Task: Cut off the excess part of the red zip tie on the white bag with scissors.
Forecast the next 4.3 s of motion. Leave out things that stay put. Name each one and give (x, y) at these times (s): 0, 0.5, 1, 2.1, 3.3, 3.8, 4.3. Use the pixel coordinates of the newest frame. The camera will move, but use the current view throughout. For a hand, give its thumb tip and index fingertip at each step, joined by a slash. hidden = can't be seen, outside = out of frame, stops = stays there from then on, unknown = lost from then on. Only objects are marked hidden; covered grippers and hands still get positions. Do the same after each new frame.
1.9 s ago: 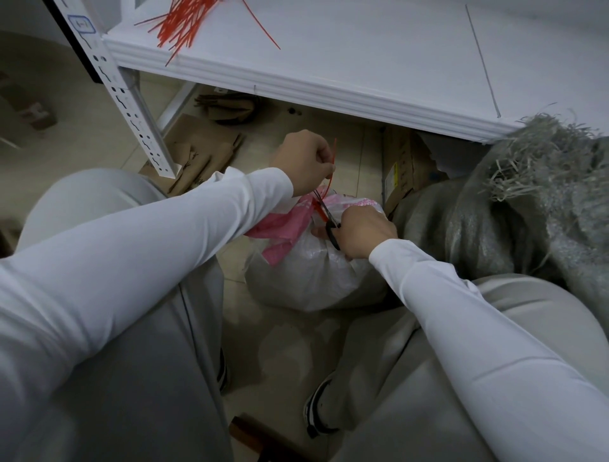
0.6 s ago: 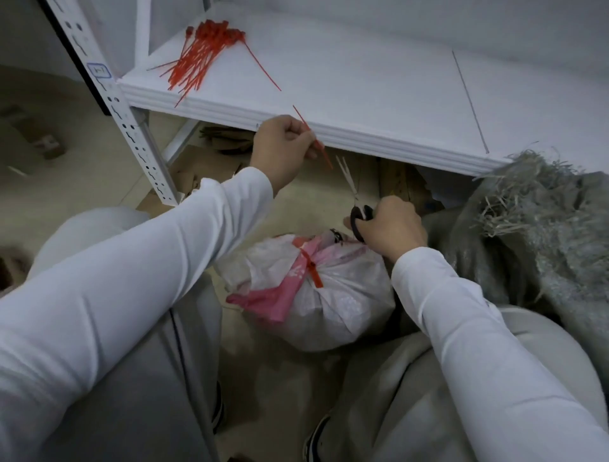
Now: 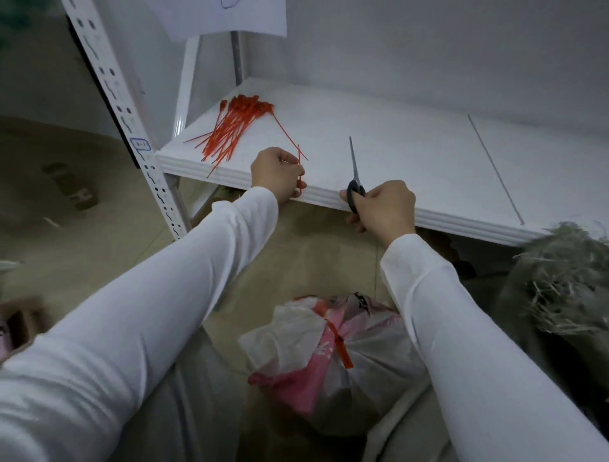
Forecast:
black-handled scissors: (355, 178) (335, 153) (321, 142) (323, 156) stops
white and pink bag: (335, 360) (335, 360) (335, 360) (335, 360) (328, 366) (327, 321) (340, 284)
short red zip tie piece: (300, 168) (301, 138) hidden hidden (293, 153) stops
left hand: (297, 168)/(298, 163) (293, 144)/(296, 139) (255, 132)/(257, 125) (312, 174)/(306, 166) (358, 263)/(353, 257) (315, 203)/(314, 224) (358, 291)/(359, 234)
right hand: (343, 189)/(352, 210) (323, 161)/(335, 170) (314, 151)/(329, 158) (339, 227)/(328, 214) (305, 355)/(296, 300) (360, 276)/(362, 265) (379, 228)/(385, 219)

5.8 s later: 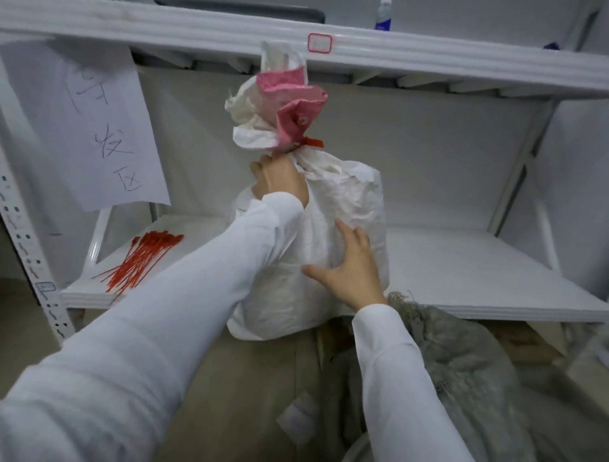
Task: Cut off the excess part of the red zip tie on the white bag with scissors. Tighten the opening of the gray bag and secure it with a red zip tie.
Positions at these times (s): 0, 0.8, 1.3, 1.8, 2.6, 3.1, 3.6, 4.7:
white and pink bag: (314, 229) (315, 227) (289, 203) (286, 196) (290, 191) (288, 190) (265, 212) (265, 212)
gray woven sack: (457, 381) (457, 381) (457, 381) (457, 381) (457, 381) (457, 381) (457, 381) (414, 396)
left hand: (294, 171)/(282, 161) (298, 276)/(310, 204) (294, 247)/(298, 193) (278, 228)/(282, 187) (293, 249)/(309, 219) (292, 248)/(297, 228) (282, 320)/(266, 321) (322, 416)/(304, 338)
right hand: (301, 264)/(339, 216) (334, 256)/(351, 234) (294, 259)/(317, 231) (298, 245)/(304, 228) (288, 248)/(301, 231) (300, 250)/(310, 234) (298, 311)/(315, 273) (302, 367)/(296, 343)

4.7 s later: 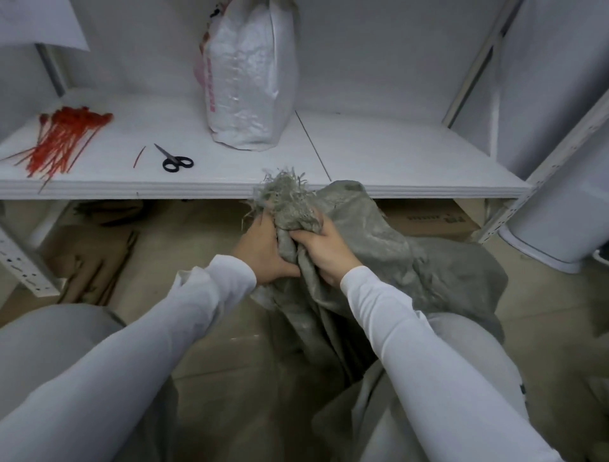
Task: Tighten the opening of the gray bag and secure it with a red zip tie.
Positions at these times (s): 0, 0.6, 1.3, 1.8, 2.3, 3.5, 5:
gray woven sack: (366, 267) (342, 292) (261, 274) (245, 286) (230, 296) (240, 319) (236, 302)
left hand: (313, 269)/(287, 210) (279, 235)/(263, 224) (129, 181)/(143, 166) unknown
right hand: (290, 233)/(282, 212) (320, 289)/(343, 233) (231, 171)/(238, 170) unknown

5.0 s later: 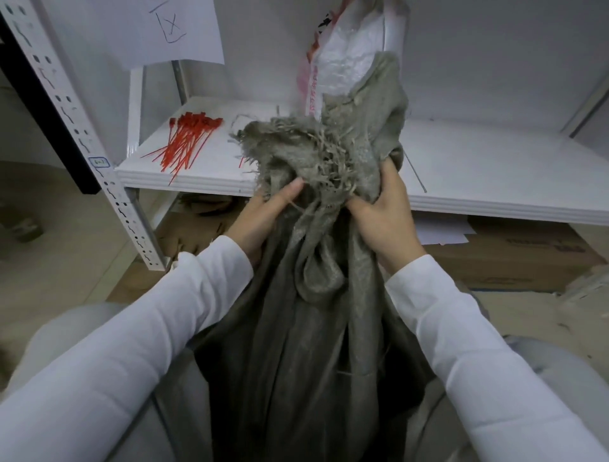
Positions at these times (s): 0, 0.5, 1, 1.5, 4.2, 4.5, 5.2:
gray woven sack: (314, 305) (313, 306) (310, 308) (314, 313) hidden (313, 328) (309, 332)
left hand: (305, 185)/(306, 181) (277, 172)/(266, 181) (288, 169)/(295, 179) (352, 252)/(348, 225) unknown
right hand: (333, 184)/(352, 154) (350, 196)/(387, 177) (340, 198)/(353, 197) (333, 175)/(329, 166) unknown

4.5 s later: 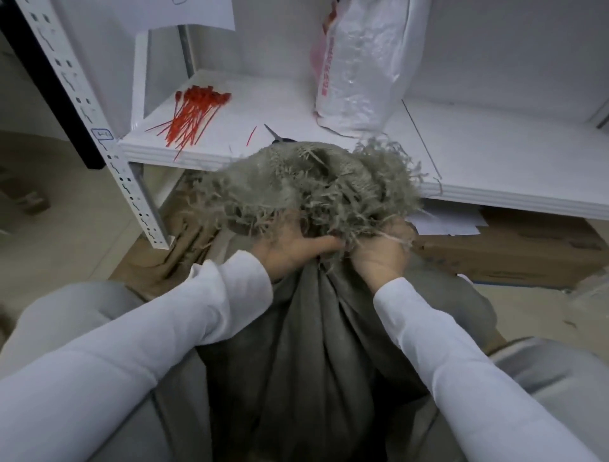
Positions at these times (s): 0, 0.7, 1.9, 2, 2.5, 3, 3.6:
gray woven sack: (319, 314) (314, 318) (330, 317) (321, 318) (308, 322) (324, 322) (320, 319)
left hand: (351, 232)/(337, 213) (310, 195)/(296, 200) (341, 234)/(337, 218) (349, 254)/(342, 221) (298, 207)/(290, 196) (313, 207)/(326, 206) (288, 194)/(282, 217)
right hand: (362, 232)/(367, 228) (306, 248)/(314, 191) (365, 213)/(371, 212) (351, 215)/(353, 215) (317, 255)/(300, 232) (312, 276)/(323, 255) (317, 252)/(336, 256)

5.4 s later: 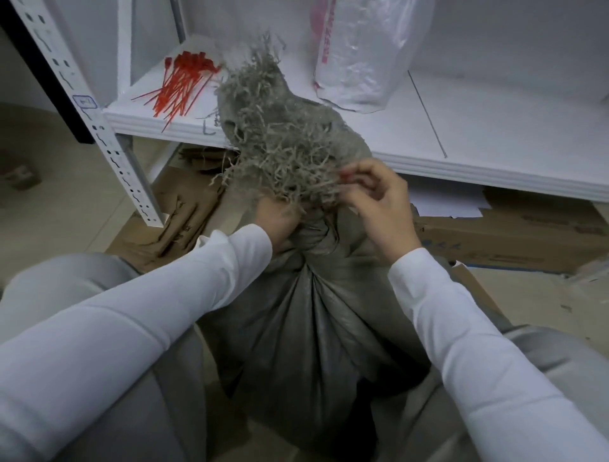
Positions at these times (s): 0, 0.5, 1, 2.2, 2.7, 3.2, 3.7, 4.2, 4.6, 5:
gray woven sack: (319, 300) (322, 303) (315, 313) (326, 311) (330, 312) (333, 314) (339, 309) (340, 310) (335, 308) (336, 305)
right hand: (337, 194)/(341, 176) (321, 250)/(329, 224) (284, 276)/(290, 256) (310, 265)/(321, 225) unknown

